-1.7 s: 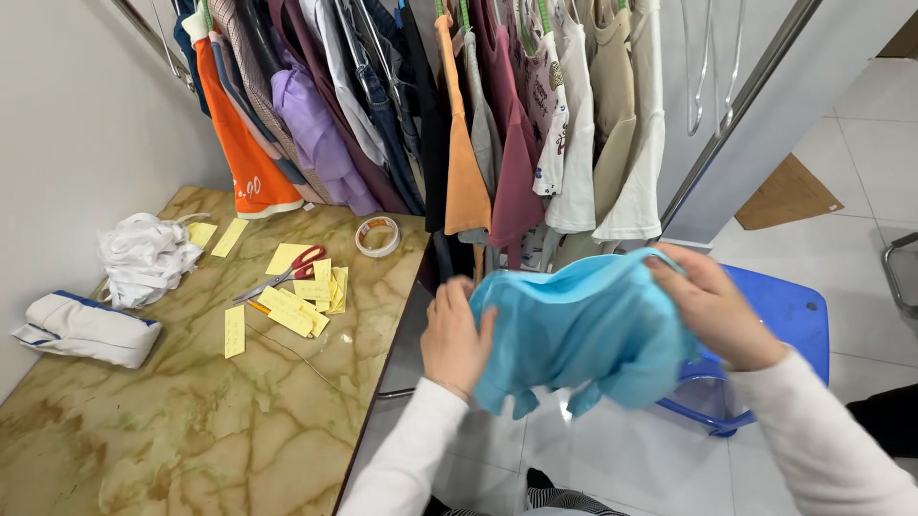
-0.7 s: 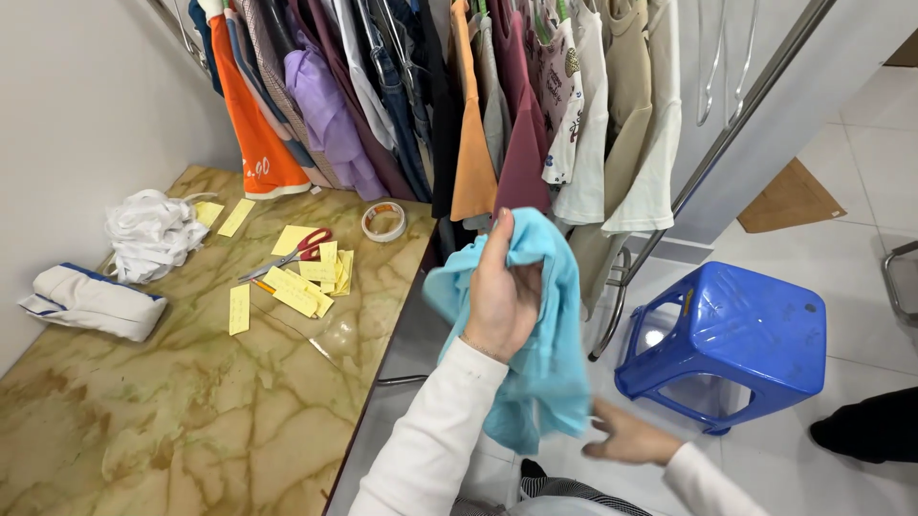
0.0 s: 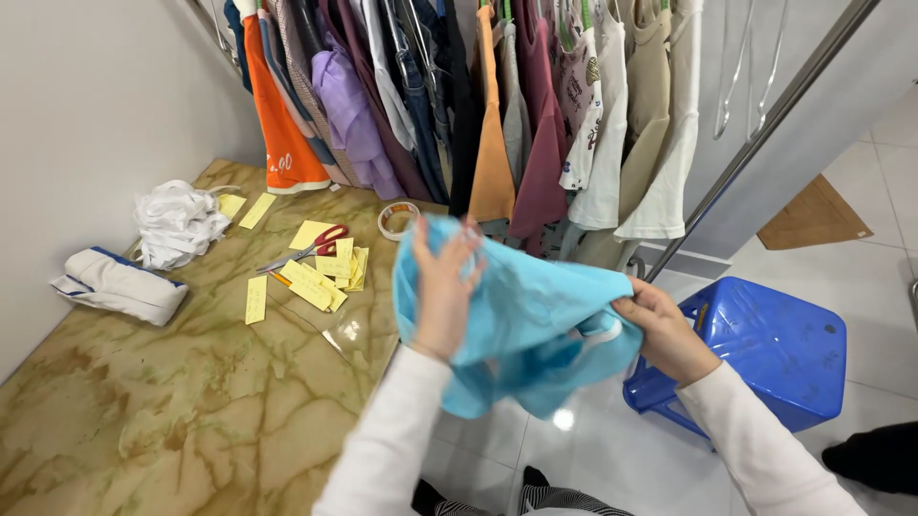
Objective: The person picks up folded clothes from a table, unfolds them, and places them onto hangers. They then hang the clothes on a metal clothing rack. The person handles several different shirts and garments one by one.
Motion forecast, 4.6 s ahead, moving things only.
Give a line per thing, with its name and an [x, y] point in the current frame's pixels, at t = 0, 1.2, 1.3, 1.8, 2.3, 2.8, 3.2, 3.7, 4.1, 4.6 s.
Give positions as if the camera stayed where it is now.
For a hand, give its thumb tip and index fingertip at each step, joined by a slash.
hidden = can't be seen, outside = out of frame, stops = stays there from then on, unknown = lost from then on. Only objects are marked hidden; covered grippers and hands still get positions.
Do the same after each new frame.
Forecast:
light blue polo shirt: [524, 322] [581, 325] [588, 329] [605, 317] [578, 241] [550, 249] [565, 278] [592, 295] [616, 304] [571, 333]
silver wire hanger: [727, 72] [727, 72] [727, 72] [727, 72] [727, 72] outside [826, 279] [728, 360] [713, 321] [815, 300]
left hand: [453, 233]/[421, 219] [549, 278]/[556, 309] [521, 309]/[542, 323] [478, 238]/[524, 216] [568, 207]/[582, 222] [540, 219]/[553, 217] [549, 213]/[584, 203] [574, 248]/[624, 238] [637, 276]/[655, 217] [611, 246]/[552, 239]
right hand: [607, 296]/[591, 276] [702, 330]/[688, 302] [716, 328]/[702, 293] [731, 305]/[716, 317] [726, 104]/[747, 105] [769, 181]/[760, 155] [844, 454]/[859, 411] [789, 493]/[768, 442] [730, 422]/[692, 389] [652, 402]/[655, 408]

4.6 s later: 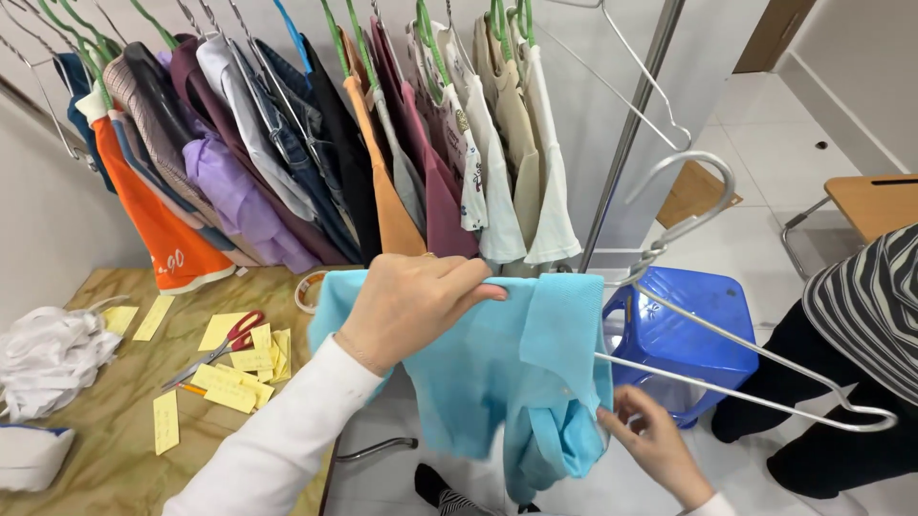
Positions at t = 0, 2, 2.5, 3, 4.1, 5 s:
light blue polo shirt: [502, 373] [602, 219] [532, 32] [554, 135] hidden hidden
silver wire hanger: [660, 322] [621, 206] outside [545, 5] stops
left hand: [504, 291]/[449, 297] [601, 224]/[589, 219] [592, 145]/[577, 149] [589, 247]/[601, 255] [210, 507]/[221, 496] [104, 431]/[114, 462]

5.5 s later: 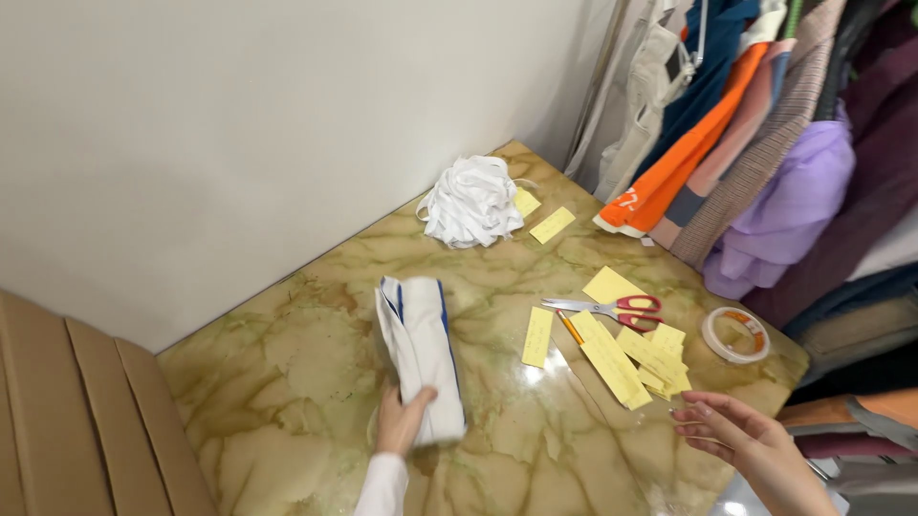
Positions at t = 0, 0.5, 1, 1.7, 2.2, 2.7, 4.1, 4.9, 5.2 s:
blue and white striped shirt: [420, 358] [650, 475] hidden hidden outside outside hidden hidden hidden
left hand: [431, 392]/[416, 386] outside/[548, 490] outside outside outside outside outside outside outside
right hand: [701, 409]/[680, 397] [811, 503]/[769, 477] outside outside outside outside outside outside outside

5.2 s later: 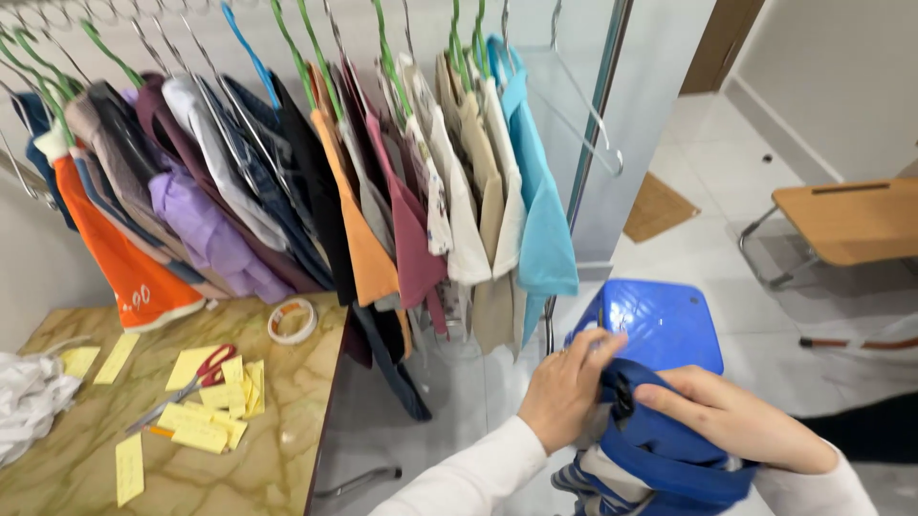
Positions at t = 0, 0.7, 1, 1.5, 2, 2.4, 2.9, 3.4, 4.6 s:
blue and white striped shirt: [653, 459] [555, 318] [468, 270] [464, 282] [486, 365] [495, 346] [480, 355] [513, 370] [471, 367]
silver wire hanger: [571, 100] [571, 100] [550, 87] [601, 135] [687, 389] [641, 394] [592, 359] [608, 372] [655, 322]
left hand: [611, 387]/[620, 337] [471, 223]/[475, 178] [434, 210]/[441, 226] [456, 244]/[451, 255] [449, 271]/[458, 274] [457, 275]/[467, 274] [488, 280]/[490, 284] [543, 308]/[534, 269] [508, 290]/[454, 283]
right hand: [644, 394]/[645, 412] [587, 267]/[589, 284] [569, 136]/[577, 136] [626, 175]/[612, 185] [792, 494]/[752, 480] [743, 468]/[703, 469] [663, 425]/[627, 435] [651, 427]/[617, 422] [544, 382]/[553, 366]

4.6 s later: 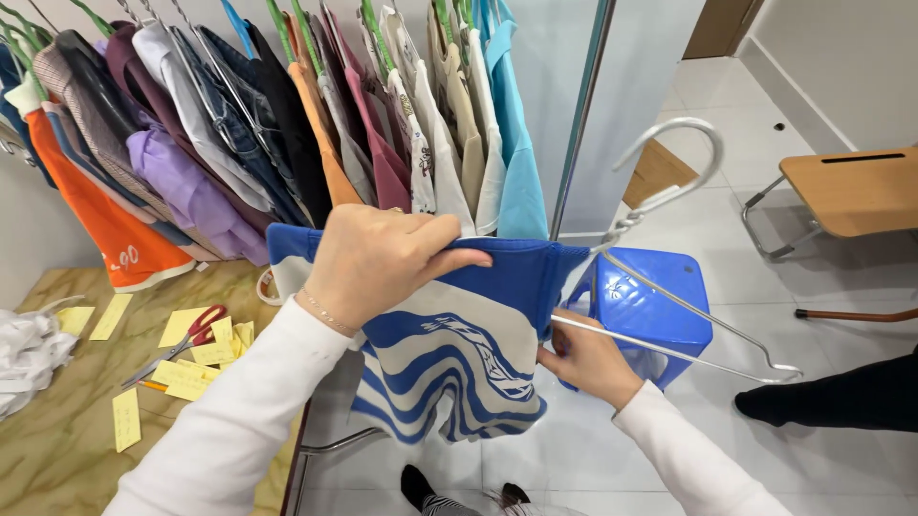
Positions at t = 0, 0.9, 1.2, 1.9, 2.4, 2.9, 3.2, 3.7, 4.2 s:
blue and white striped shirt: [452, 337] [590, 358] [692, 376] [604, 211] [555, 105] [570, 155] stops
silver wire hanger: [624, 294] [638, 292] [812, 298] [614, 123] outside outside stops
left hand: [486, 259]/[431, 252] [509, 286]/[494, 262] [554, 251]/[539, 255] [609, 149]/[594, 148] [566, 82]/[568, 94] [566, 188]/[578, 176] [424, 238]/[434, 230] [198, 482]/[201, 460] outside
right hand: [531, 352]/[540, 336] [724, 303]/[724, 306] outside [642, 211]/[643, 221] [569, 91]/[574, 98] [599, 180]/[628, 143] [599, 216]/[596, 204] [435, 262]/[426, 260] [299, 358]/[289, 355]

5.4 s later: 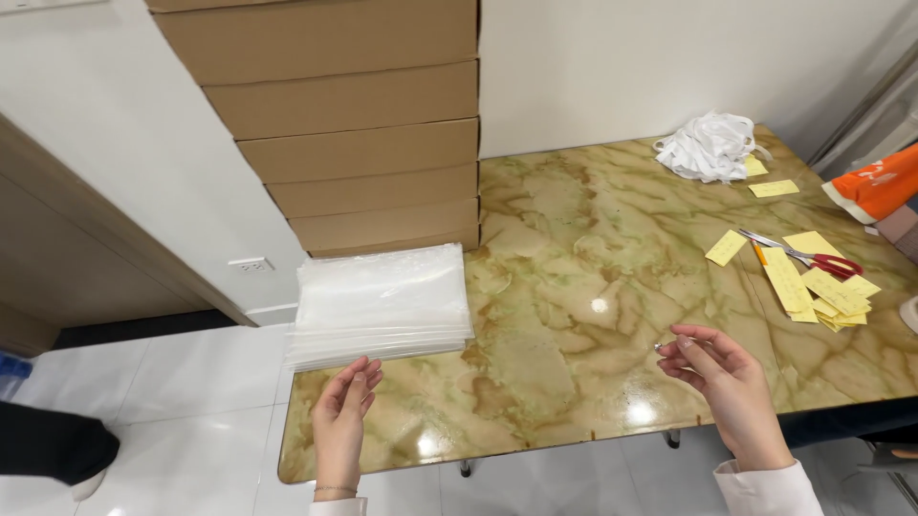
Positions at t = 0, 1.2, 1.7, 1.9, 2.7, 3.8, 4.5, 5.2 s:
left hand: [360, 375]/[368, 361] outside outside unknown
right hand: [684, 341]/[673, 331] outside unknown

